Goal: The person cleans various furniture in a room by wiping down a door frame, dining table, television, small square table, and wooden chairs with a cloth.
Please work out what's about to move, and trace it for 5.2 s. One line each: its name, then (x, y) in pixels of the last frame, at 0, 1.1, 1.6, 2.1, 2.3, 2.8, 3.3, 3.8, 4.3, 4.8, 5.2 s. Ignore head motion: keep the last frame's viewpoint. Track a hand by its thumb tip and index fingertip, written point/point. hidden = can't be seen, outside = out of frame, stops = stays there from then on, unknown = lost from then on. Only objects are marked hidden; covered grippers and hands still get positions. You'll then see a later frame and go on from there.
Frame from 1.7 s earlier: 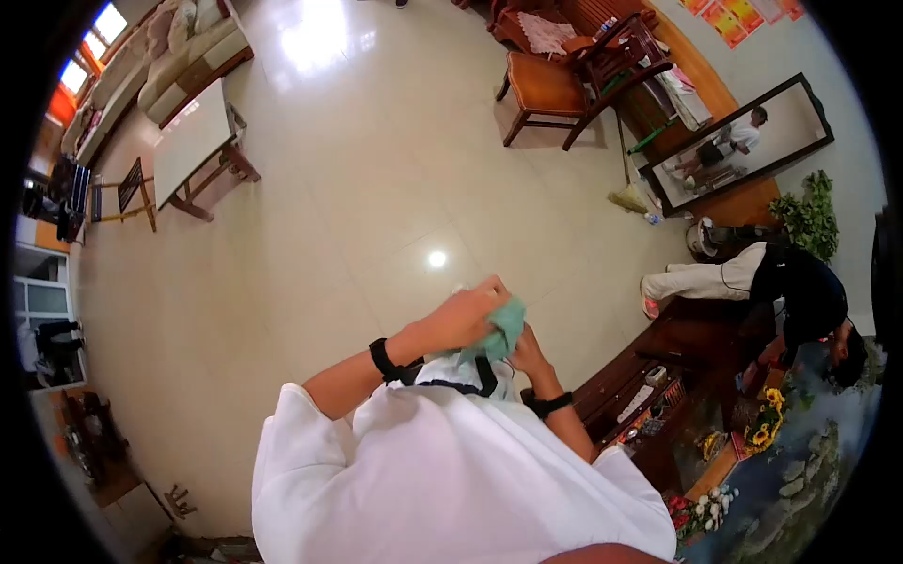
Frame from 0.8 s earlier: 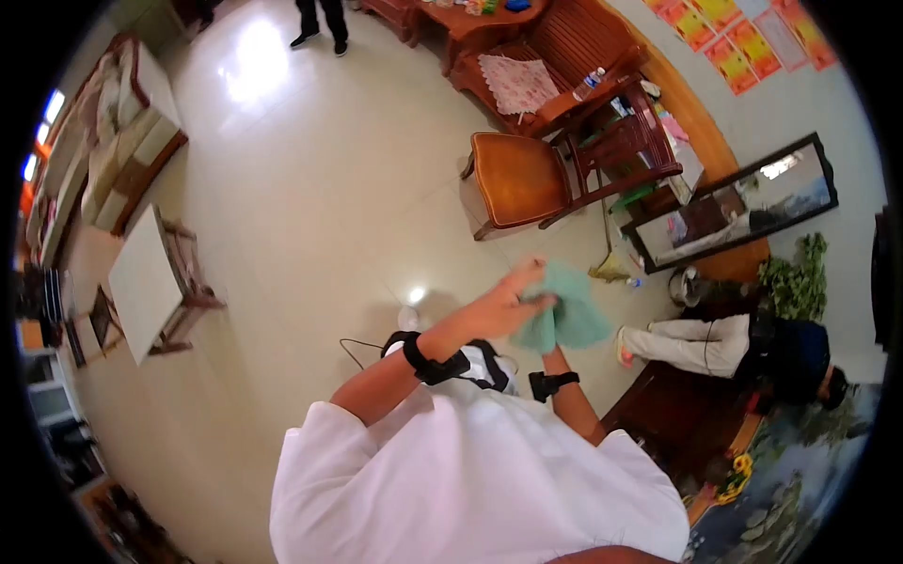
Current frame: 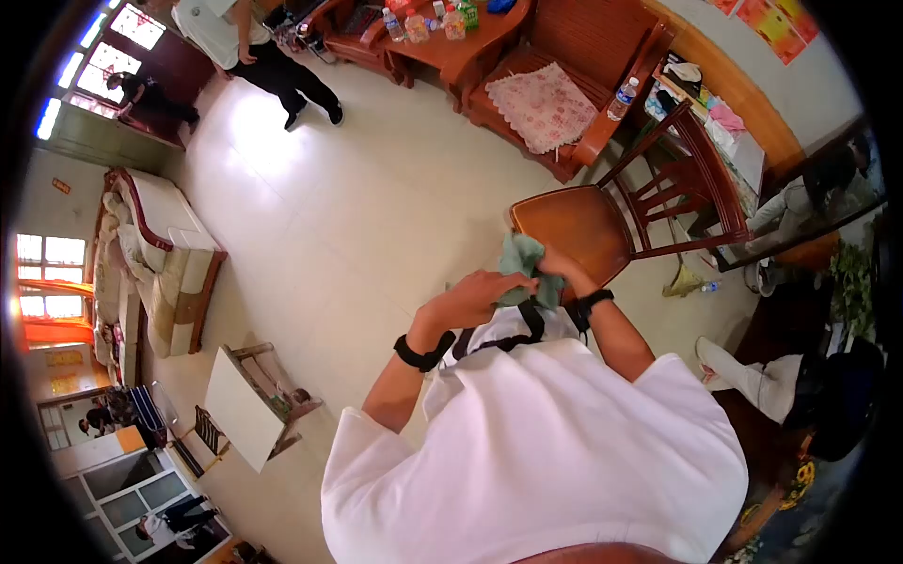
green cleaning cloth: (525, 266) (474, 51) (474, 41) (460, 49) (473, 42) (486, 41) (495, 34) (493, 35) (487, 28) (483, 34) (458, 39)
left hand: (497, 304)/(519, 289) (439, 77)/(455, 60) (459, 64)/(459, 52) (455, 48)/(452, 47) (468, 51)/(461, 50) (463, 42)/(459, 46) (461, 45)/(460, 51) (461, 43)/(460, 49) (459, 44)/(456, 47) (460, 40)/(451, 45) (462, 47)/(449, 35)
right hand: (529, 266)/(523, 262) (481, 57)/(493, 57) (488, 45)/(487, 45) (468, 63)/(465, 60) (473, 46)/(475, 42) (497, 37)/(496, 33) (499, 25)/(500, 20) (497, 33)/(498, 27) (487, 30)/(491, 24) (485, 34)/(487, 28) (465, 53)/(465, 44)

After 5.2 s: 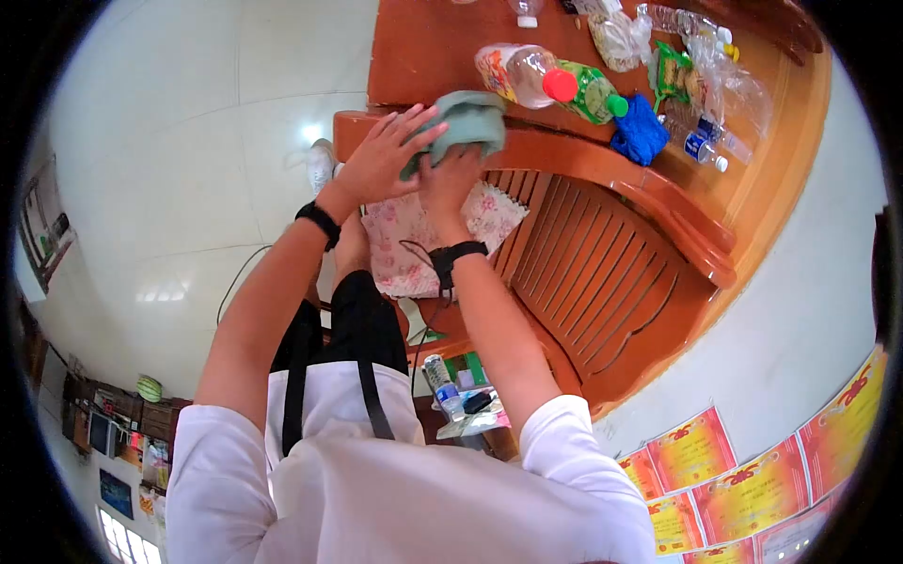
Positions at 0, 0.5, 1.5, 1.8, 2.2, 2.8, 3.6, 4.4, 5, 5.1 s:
green cleaning cloth: (460, 124) (430, 149) (381, 137) (385, 136) (405, 135) (400, 121) (433, 116) (438, 118) (446, 122) (449, 123)
green tea bottle with green cap: (587, 92) (587, 92) (616, 98) (617, 110) stops
clear juice bottle with red cap: (522, 75) (522, 75) (522, 75) (515, 74) (572, 75) (591, 57) stops
left hand: (418, 171)/(444, 123) (418, 166)/(426, 136) (366, 174)/(352, 138) (371, 171)/(355, 139) (389, 158)/(384, 133) (357, 165)/(365, 116) (364, 91)/(360, 100) stops
right hand: (425, 153)/(460, 132) (539, 147)/(555, 134) (622, 86)/(657, 79) (524, 81)/(544, 57) (595, 88)/(627, 74) (370, 134)/(378, 117) (422, 129)/(436, 114) (422, 132)/(431, 113) (426, 141)/(436, 119) (430, 147)/(437, 120)

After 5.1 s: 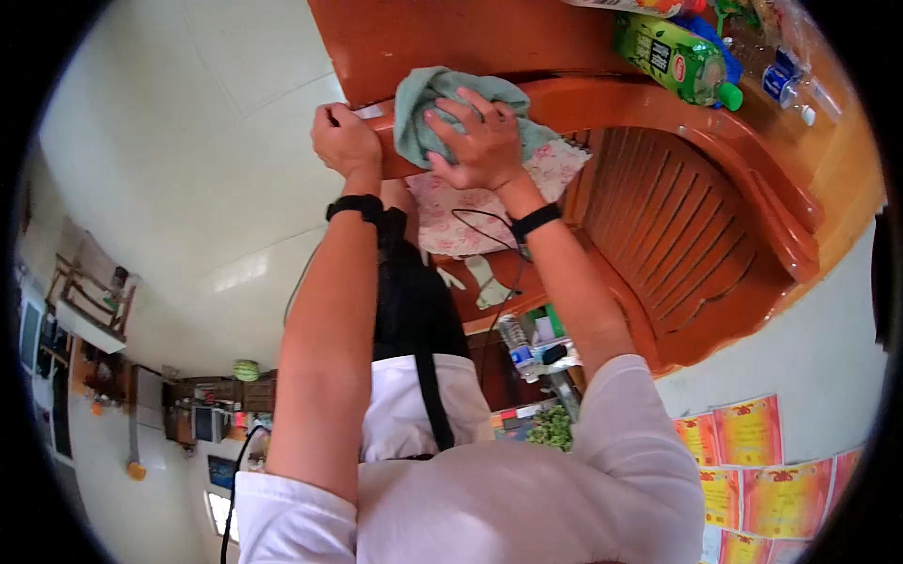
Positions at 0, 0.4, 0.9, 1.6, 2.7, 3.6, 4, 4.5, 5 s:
green cleaning cloth: (451, 113) (573, 79) (460, 99) (386, 43) (373, 80) (380, 40) (385, 81) (355, 61) (352, 103)
left hand: (335, 105)/(344, 107) (334, 107)/(345, 109) (339, 104)/(344, 108) (373, 70)/(377, 22) (361, 84)/(333, 66) (331, 39)/(307, 51) (347, 105)/(319, 109) (352, 84)/(350, 47) (341, 158)/(334, 129)
right hand: (437, 147)/(434, 116) (553, 89)/(565, 71) (410, 77)/(429, 66) (403, 13)/(412, 8) (509, 55)/(520, 58) (509, 57)/(514, 61) (514, 57)/(519, 62) (519, 62)/(528, 66) (440, 112)/(440, 82)

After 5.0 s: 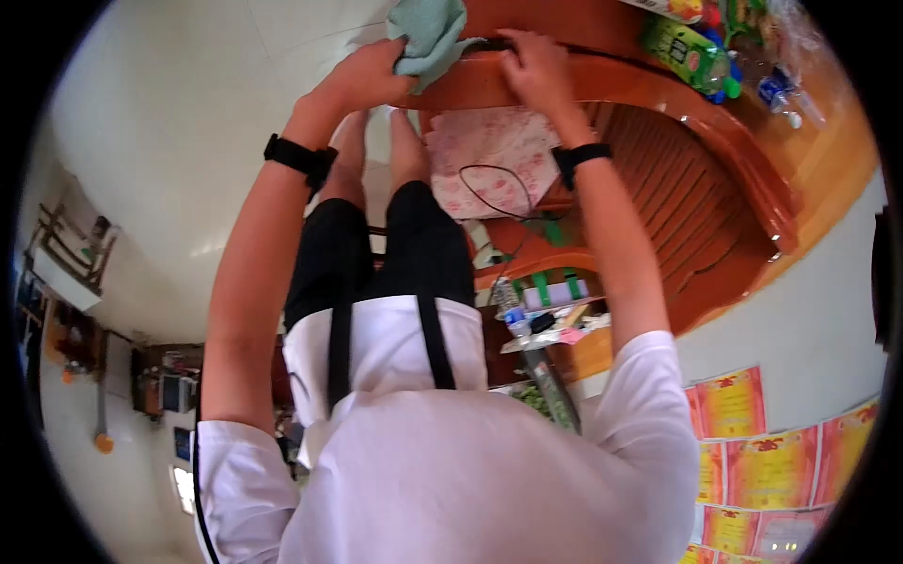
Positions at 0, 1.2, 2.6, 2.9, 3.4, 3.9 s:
green cleaning cloth: (427, 32) (458, 87) (753, 178) (745, 168) (744, 159) (723, 144)
left hand: (408, 76)/(400, 53) (449, 109)/(449, 56) (512, 62)/(490, 50) stops
right hand: (499, 58)/(501, 35) (495, 90)/(500, 74) (786, 262)/(807, 243) (766, 241)/(802, 227) (748, 184)/(767, 176) (733, 172)/(741, 140)

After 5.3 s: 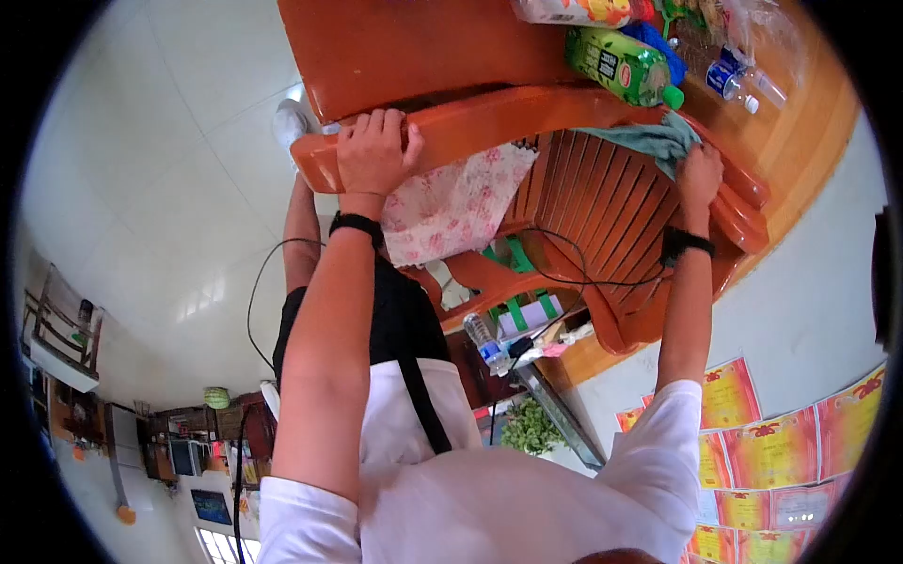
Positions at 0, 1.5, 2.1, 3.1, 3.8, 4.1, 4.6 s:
green cleaning cloth: (657, 140) (392, 171) (378, 288) hidden hidden hidden hidden
left hand: (412, 125)/(397, 118) (242, 409)/(227, 328) unknown
right hand: (688, 154)/(691, 148) (408, 175)/(414, 151) (412, 311)/(393, 272) unknown

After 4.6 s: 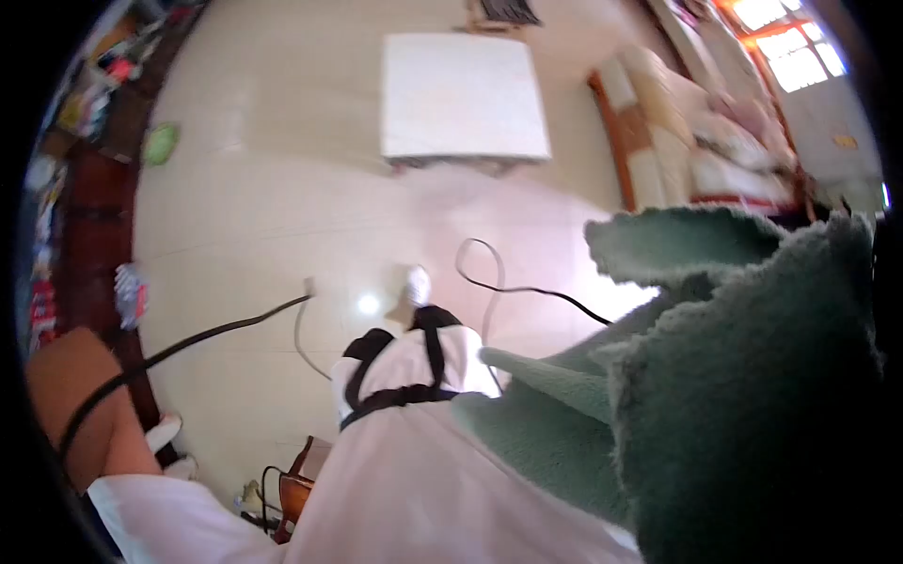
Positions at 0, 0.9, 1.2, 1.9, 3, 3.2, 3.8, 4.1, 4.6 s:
green cleaning cloth: (705, 395) (355, 49) (409, 77) (438, 76) (462, 67) (481, 87) (439, 79) (467, 84) (480, 125)
right hand: (693, 357)/(746, 339) (380, 26)/(422, 10) (389, 67)/(396, 54) (436, 103)/(440, 103) (455, 74)/(464, 73) (473, 95)/(485, 98) (437, 64)/(437, 82) (485, 93)/(467, 107) (492, 115)/(501, 125)

